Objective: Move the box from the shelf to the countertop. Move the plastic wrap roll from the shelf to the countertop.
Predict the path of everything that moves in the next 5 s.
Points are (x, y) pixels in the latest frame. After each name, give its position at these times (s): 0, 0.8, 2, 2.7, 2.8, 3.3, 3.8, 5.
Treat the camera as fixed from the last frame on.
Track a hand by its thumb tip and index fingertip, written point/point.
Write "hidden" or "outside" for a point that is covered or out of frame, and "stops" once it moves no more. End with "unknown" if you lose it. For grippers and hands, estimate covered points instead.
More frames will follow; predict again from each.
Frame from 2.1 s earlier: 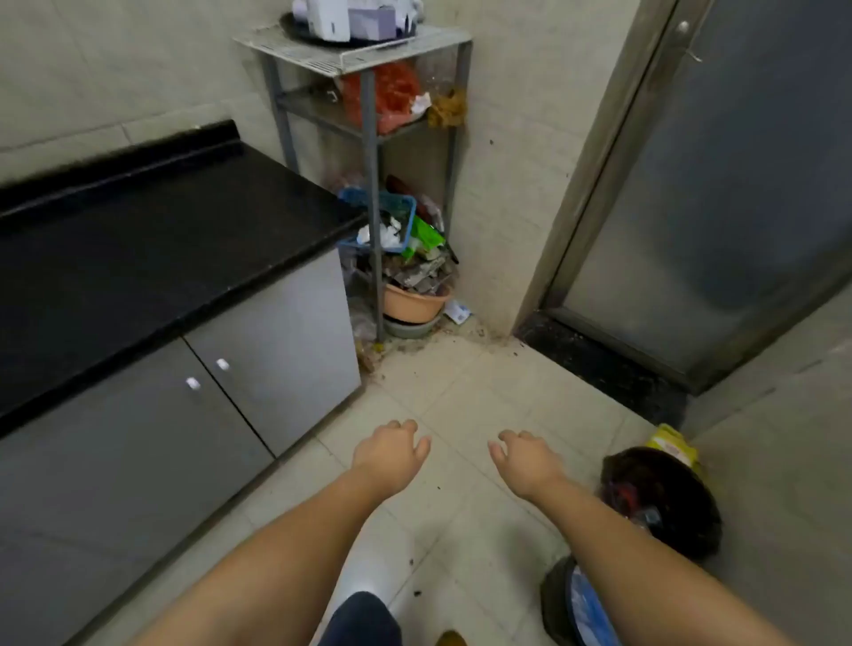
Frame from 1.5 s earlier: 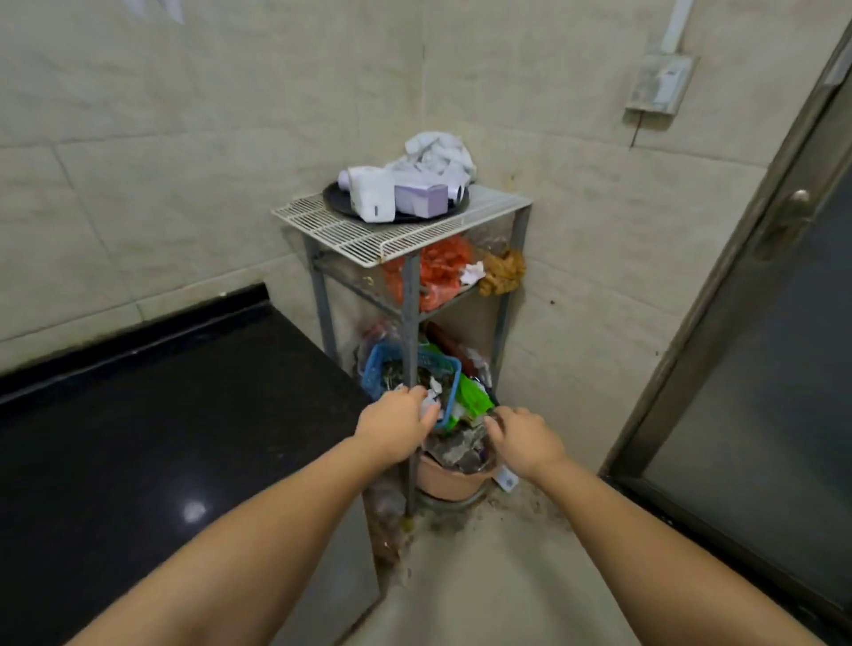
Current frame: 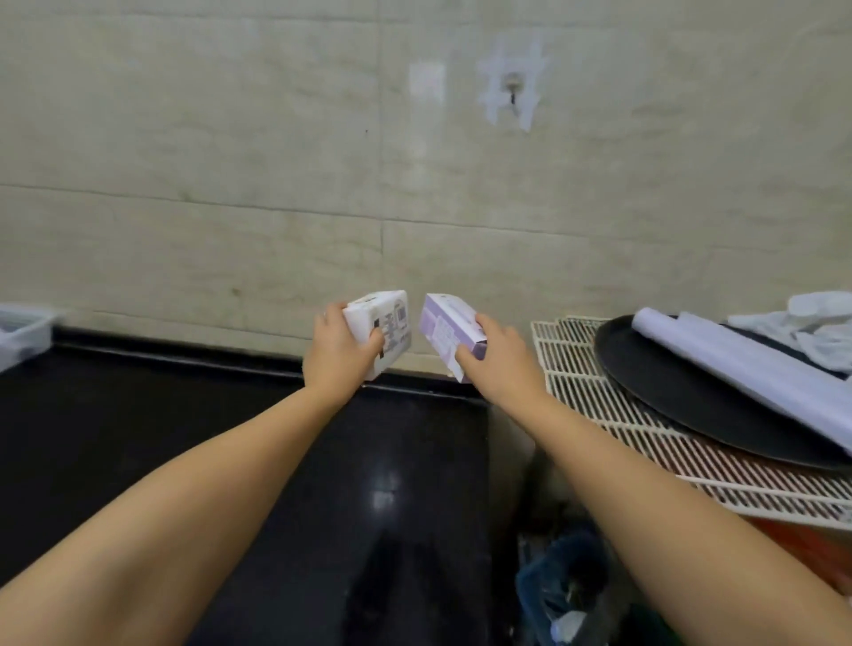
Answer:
white rectangular tissue pack: (381, 328) (263, 493) hidden hidden hidden (261, 488) stops
purple and white cardboard box: (451, 333) (360, 496) (400, 464) (400, 464) (400, 464) (400, 464) (373, 502) outside
thick plastic wrap roll: (745, 369) hidden (755, 359) (751, 368) (745, 353) (548, 325) (472, 440) outside
printed paper sleeve: (765, 366) hidden (781, 358) (759, 367) (755, 354) (552, 331) (473, 441) outside
left hand: (378, 329)/(349, 313) (255, 538)/(231, 507) (692, 399)/(682, 402) (686, 396)/(676, 396) (689, 403)/(680, 401) (471, 410)/(479, 410) (408, 495)/(358, 466) outside
right hand: (461, 343)/(477, 313) (360, 543)/(384, 495) (728, 387)/(740, 341) (732, 371)/(763, 362) (724, 356)/(751, 350) (533, 325)/(539, 339) (461, 442)/(476, 453) outside

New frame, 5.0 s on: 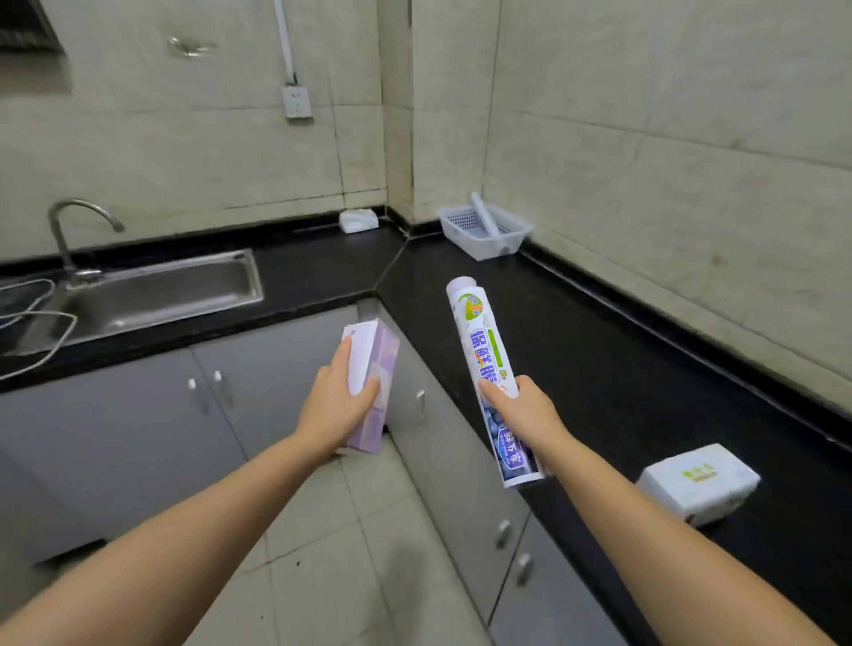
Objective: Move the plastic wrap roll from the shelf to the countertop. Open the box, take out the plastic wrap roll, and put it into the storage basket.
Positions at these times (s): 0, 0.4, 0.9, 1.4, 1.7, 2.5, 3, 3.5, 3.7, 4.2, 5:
purple and white cardboard box: (369, 384) (389, 329) (432, 273) (461, 271) (464, 275) (469, 232) (474, 218) (480, 214) (481, 214) (476, 219) (485, 211)
thick plastic wrap roll: (493, 380) (470, 322) (490, 266) (496, 274) (487, 279) (482, 289) stops
printed paper sleeve: (495, 385) (479, 337) (500, 292) (511, 313) (503, 322) (503, 338) stops
folded bundle of blue-striped zip bags: hidden hidden hidden hidden hidden hidden hidden hidden hidden (464, 195) (473, 179)
left hand: (374, 374)/(347, 332) (394, 316)/(379, 283) (436, 265)/(431, 241) (466, 269)/(477, 253) (460, 278)/(476, 264) (464, 240)/(484, 218) (480, 227)/(495, 214) (478, 223)/(498, 204) (479, 222)/(497, 204) (473, 226)/(495, 212) (482, 217)/(497, 196)
right hand: (481, 380)/(495, 393) (463, 323)/(477, 334) (486, 273)/(496, 286) (498, 282)/(507, 298) (485, 293)/(500, 305) (477, 224)/(500, 224) (481, 217)/(497, 212) (498, 214)/(507, 204) (497, 231)/(520, 196) (492, 201)/(493, 199) (475, 212)/(485, 210)

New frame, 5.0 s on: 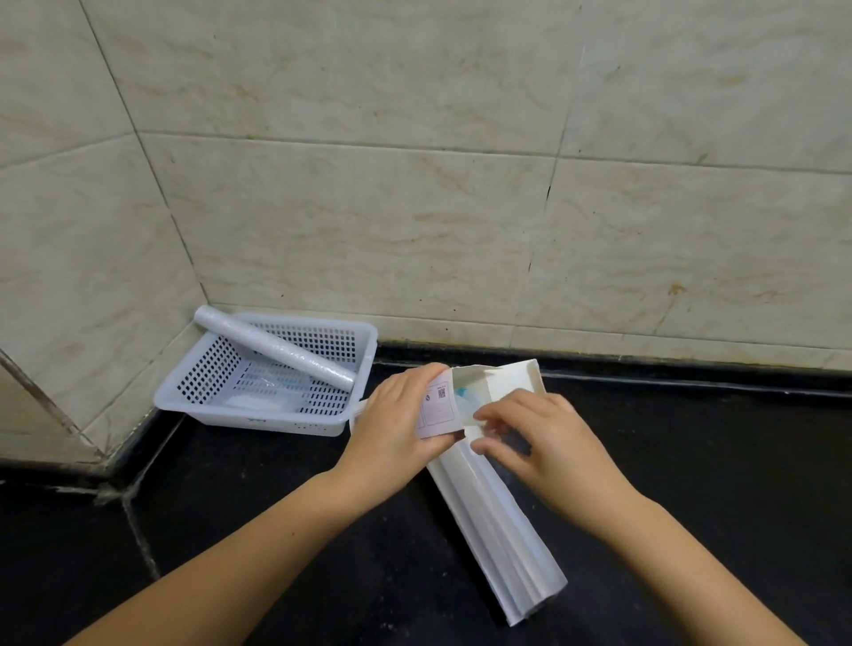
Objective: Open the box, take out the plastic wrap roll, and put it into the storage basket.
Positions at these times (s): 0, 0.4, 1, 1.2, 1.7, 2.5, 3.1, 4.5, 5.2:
purple and white cardboard box: (434, 404) (432, 418) (360, 503) (346, 528) stops
thick plastic wrap roll: (493, 519) (493, 519) (493, 519) (493, 519) (493, 519) (484, 507) (478, 498) (249, 344) (264, 366)
folded bundle of blue-striped zip bags: (470, 397) (469, 412) (467, 432) (453, 433) (344, 432) (248, 402) stops
left hand: (466, 432)/(450, 366) (480, 443)/(470, 379) (391, 517)/(379, 462) (409, 491)/(398, 425) (325, 410)/(323, 400) (256, 428)/(242, 415) (410, 461)/(424, 447) (280, 401)/(277, 418) (295, 399)/(294, 411)
right hand: (473, 444)/(474, 420) (463, 422)/(474, 419) (509, 414)/(519, 432) (496, 419)/(487, 431) (365, 422)/(354, 413) (276, 396)/(277, 397) (457, 474)/(465, 442) (276, 363)/(269, 335) (425, 361)/(428, 342)

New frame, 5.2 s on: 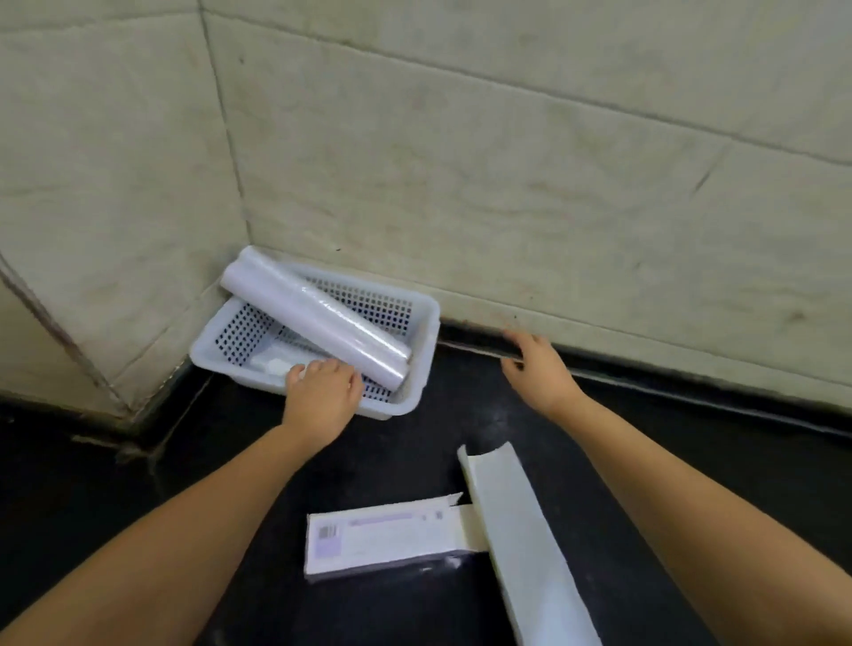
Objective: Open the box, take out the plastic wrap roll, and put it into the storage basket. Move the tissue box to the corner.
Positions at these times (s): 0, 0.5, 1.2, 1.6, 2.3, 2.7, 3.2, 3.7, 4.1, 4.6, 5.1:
white rectangular tissue pack: hidden outside outside outside (249, 620) (64, 583) (49, 595) (66, 636) (16, 585) outside outside
left hand: (350, 377)/(346, 389) (820, 544)/(796, 538) outside outside outside outside outside outside outside outside outside
right hand: (505, 359)/(507, 334) outside outside outside (276, 560)/(299, 523) (68, 518)/(87, 512) (48, 610)/(19, 540) (33, 642)/(56, 540) (22, 530)/(20, 502) outside (154, 450)/(128, 435)

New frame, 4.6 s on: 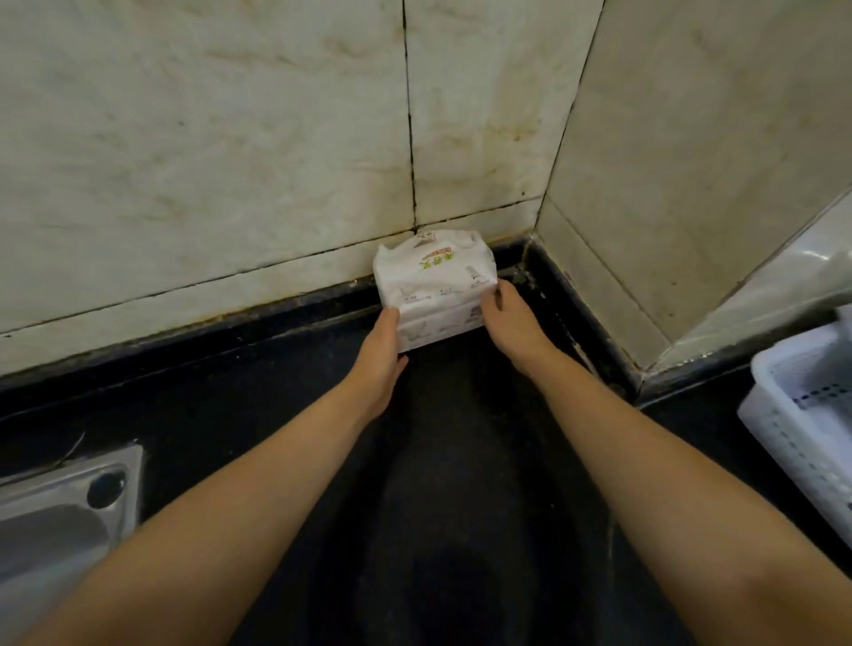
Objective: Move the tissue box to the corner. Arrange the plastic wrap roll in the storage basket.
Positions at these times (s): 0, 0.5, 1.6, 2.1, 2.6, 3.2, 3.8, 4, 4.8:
white rectangular tissue pack: (441, 325) (436, 307) stops
folded bundle of clear plastic bags: hidden hidden hidden (850, 484) outside outside hidden hidden (847, 467)
left hand: (397, 309)/(408, 301) (532, 388)/(551, 402) (833, 455)/(851, 468) outside (808, 453)/(815, 460) (828, 472)/(827, 461) (844, 455)/outside (832, 455)/outside outside
right hand: (483, 290)/(483, 276) (714, 455)/(686, 411) outside outside outside outside outside/(848, 443) outside outside

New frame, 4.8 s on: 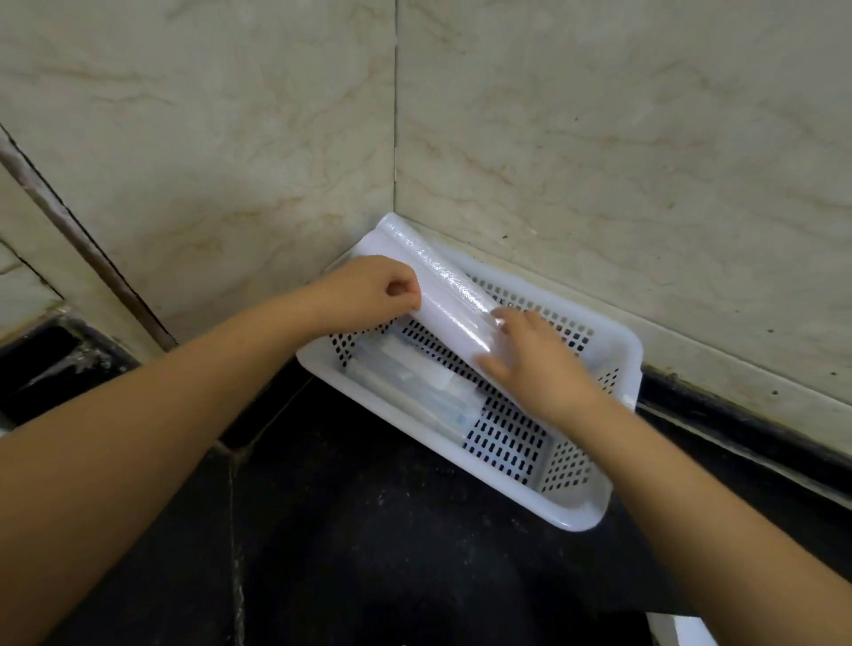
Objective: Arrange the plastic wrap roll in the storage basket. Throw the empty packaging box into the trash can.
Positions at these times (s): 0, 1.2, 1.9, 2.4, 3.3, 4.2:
thick plastic wrap roll: (459, 326) (470, 292) (517, 340) (517, 340) hidden hidden
printed paper sleeve: (679, 631) (679, 631) outside outside hidden hidden
thin shiny plastic wrap roll: (466, 289) (460, 333) (472, 357) (472, 357) hidden hidden
left hand: (415, 297)/(416, 309) (424, 352)/(468, 313) outside outside unknown
right hand: (476, 353)/(490, 312) (489, 322)/(493, 295) outside outside unknown

